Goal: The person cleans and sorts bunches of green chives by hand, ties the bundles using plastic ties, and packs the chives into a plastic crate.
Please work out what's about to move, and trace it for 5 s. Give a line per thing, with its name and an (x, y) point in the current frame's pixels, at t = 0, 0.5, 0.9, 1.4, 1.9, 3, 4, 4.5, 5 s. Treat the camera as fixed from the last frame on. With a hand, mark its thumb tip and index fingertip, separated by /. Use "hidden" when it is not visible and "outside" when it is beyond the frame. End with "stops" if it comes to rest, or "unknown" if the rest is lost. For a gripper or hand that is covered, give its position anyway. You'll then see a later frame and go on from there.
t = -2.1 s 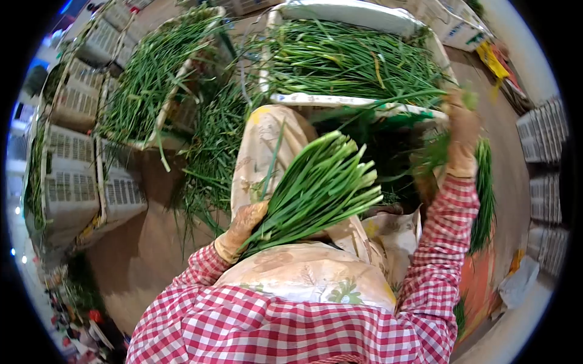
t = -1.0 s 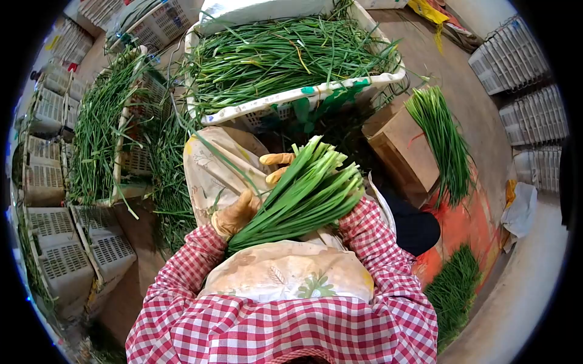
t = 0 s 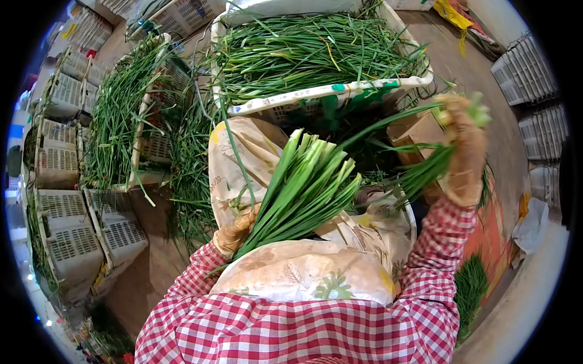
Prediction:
handful of green chives: (299, 191) (287, 190) (290, 200) (290, 193) (276, 187) (318, 196) (314, 189) (316, 215) (258, 6)
few picked chive stalks: (435, 159) (376, 156) (370, 152) (387, 113) (357, 172) hidden hidden hidden hidden
left hand: (248, 220)/(270, 204) (250, 226)/(272, 206) (254, 231)/(279, 206) (241, 237)/(268, 208) (236, 229)/(259, 199) (272, 247)/(276, 209) (340, 136)/(359, 113) (361, 171)/(369, 140) unknown
right hand: (452, 102)/(443, 102) (329, 152)/(323, 137) (313, 164)/(310, 157) (360, 101)/(366, 101) (336, 135)/(318, 130) (366, 136)/(351, 121) (345, 100)/(386, 61) (330, 127)/(344, 73) (515, 114)/(517, 98)

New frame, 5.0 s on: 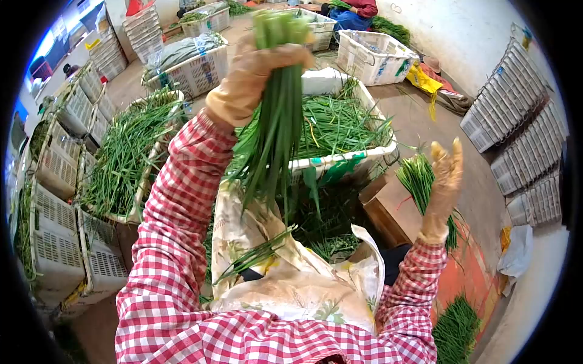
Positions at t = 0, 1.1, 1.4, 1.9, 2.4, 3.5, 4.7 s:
handful of green chives: (276, 109) (443, 159) (436, 148) (445, 164) (478, 191) (471, 251) (433, 238)
left hand: (305, 47)/(308, 35) (466, 168)/(460, 135) (454, 141)/(448, 124) (457, 170)/(460, 157) (467, 171)/(468, 161) (441, 173)/(440, 165) (440, 232)/(439, 229)
right hand: (439, 151)/(448, 139) (407, 171)/(457, 137) (420, 188)/(437, 151) (426, 192)/(442, 158) (469, 200)/(474, 188) (468, 244)/(471, 243) (450, 218)/(443, 217)

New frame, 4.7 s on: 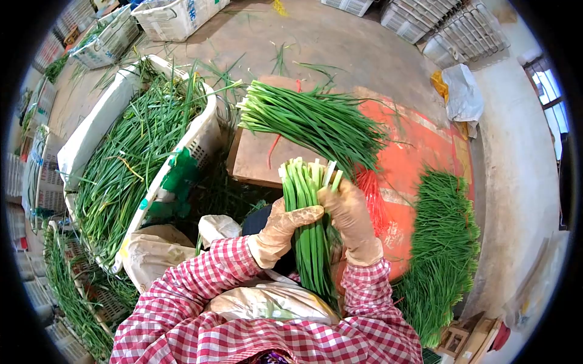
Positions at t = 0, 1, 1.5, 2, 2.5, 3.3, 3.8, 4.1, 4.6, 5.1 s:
handful of green chives: (310, 227) (287, 233) (280, 234) (294, 239) (299, 242) (168, 190) (208, 104) (363, 143) (300, 104) hidden
small bunch of loose chives: hidden hidden (300, 199) (314, 209) (324, 216) (400, 243) (349, 240) (337, 217) stops
left hand: (318, 211)/(320, 195) (277, 204)/(293, 197) (264, 190)/(273, 177) (287, 199)/(282, 191) (302, 212)/(297, 195) (71, 115)/(83, 94) (209, 46)/(202, 31) (401, 117)/(392, 109) (196, 78)/(202, 78) (293, 88)/(292, 77)
right hand: (319, 189)/(315, 176) (287, 252)/(306, 203) (278, 240)/(289, 205) (295, 232)/(294, 216) (307, 233)/(307, 211) (400, 229)/(407, 231) (357, 189)/(365, 181) (340, 183)/(367, 144) (311, 111)/(311, 93) (297, 118)/(300, 101)

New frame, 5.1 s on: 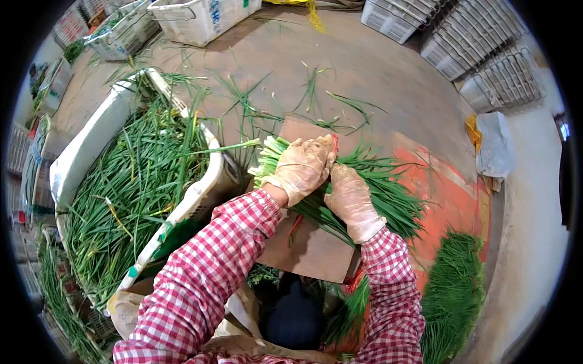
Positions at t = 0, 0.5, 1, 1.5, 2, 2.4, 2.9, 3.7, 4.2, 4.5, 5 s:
large bundle of green chives: (339, 187) (338, 193) (327, 198) (325, 201) (325, 201) (325, 201) (332, 200) stops
red plastic tie: (295, 227) (335, 148) (300, 140) (298, 241) (289, 236) (303, 216) (298, 190) (305, 186) (306, 187) (304, 188) (302, 193)
left hand: (330, 158)/(330, 138) (327, 162)/(319, 162) (316, 178)/(310, 178) (280, 249)/(304, 242) (278, 258)/(292, 253) (308, 229)/(315, 230) (306, 182)/(311, 188) (313, 182)/(313, 189) (310, 188)/(308, 186) (303, 189)/(288, 164) (303, 192)/(294, 165)
right hand: (327, 195)/(335, 171) (344, 135)/(351, 132) (300, 143)/(301, 146) (301, 141)/(302, 143) (301, 147)/(301, 148) (301, 155)/(303, 154) (305, 168)/(303, 163) (314, 182)/(308, 176) (315, 189)/(309, 178) (316, 191)/(309, 180) (309, 192)/(308, 184)

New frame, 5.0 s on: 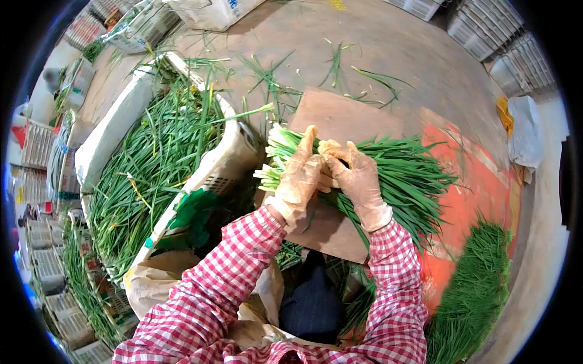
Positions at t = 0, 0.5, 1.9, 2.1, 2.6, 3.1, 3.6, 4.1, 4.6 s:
large bundle of green chives: (355, 173) (346, 178) (367, 193) (365, 186) (360, 206) (338, 201) (339, 201) (349, 190) (349, 170)
red plastic tie: (322, 162) (326, 181) (334, 203) (347, 194) (339, 215) (335, 216) (323, 204) (313, 194) (304, 185)
left hand: (321, 159)/(313, 131) (266, 193)/(274, 184) (300, 223)/(303, 151) (291, 213)/(289, 168) (292, 259)/(284, 198) (325, 239)/(327, 205) (326, 231)/(334, 201) (307, 174)/(300, 154) (301, 137)/(297, 143)
right hand: (327, 159)/(327, 151) (338, 161)/(335, 155) (345, 186)/(344, 179) (359, 191)/(356, 183) (351, 213)/(350, 205) (349, 214)/(349, 207) (329, 217)/(331, 211) (303, 165)/(309, 157) (296, 223)/(288, 219)

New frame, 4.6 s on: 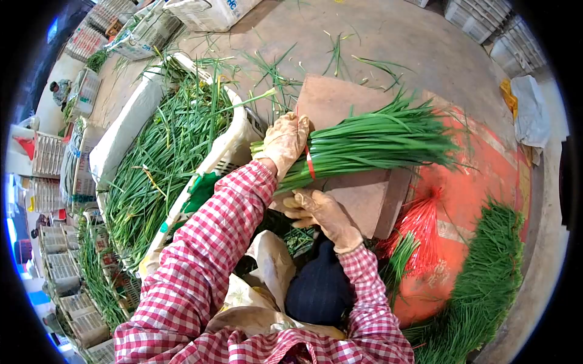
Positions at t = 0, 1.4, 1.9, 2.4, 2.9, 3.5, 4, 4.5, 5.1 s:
large bundle of green chives: (351, 147) (392, 71) (401, 147) (372, 164) (366, 168) (375, 170) (387, 170) outside outside
red plastic tie: (310, 164) (318, 146) (335, 170) (335, 186) (341, 191) (338, 187) (329, 189) outside outside
left hand: (303, 118)/(300, 125) (296, 109)/(319, 109) (308, 143)/(316, 142) (319, 132)/(327, 125) (337, 210)/(317, 145) (333, 200)/(321, 169) (323, 198)/(322, 163) (395, 350)/(434, 358) (380, 290)/(441, 300)
right hand: (301, 195)/(295, 195) (339, 178)/(332, 155) (307, 197)/(311, 176) (333, 156)/(338, 141) (360, 154)/(346, 161) (331, 221)/(332, 223) (341, 277)/(341, 274) outside/(428, 348) outside

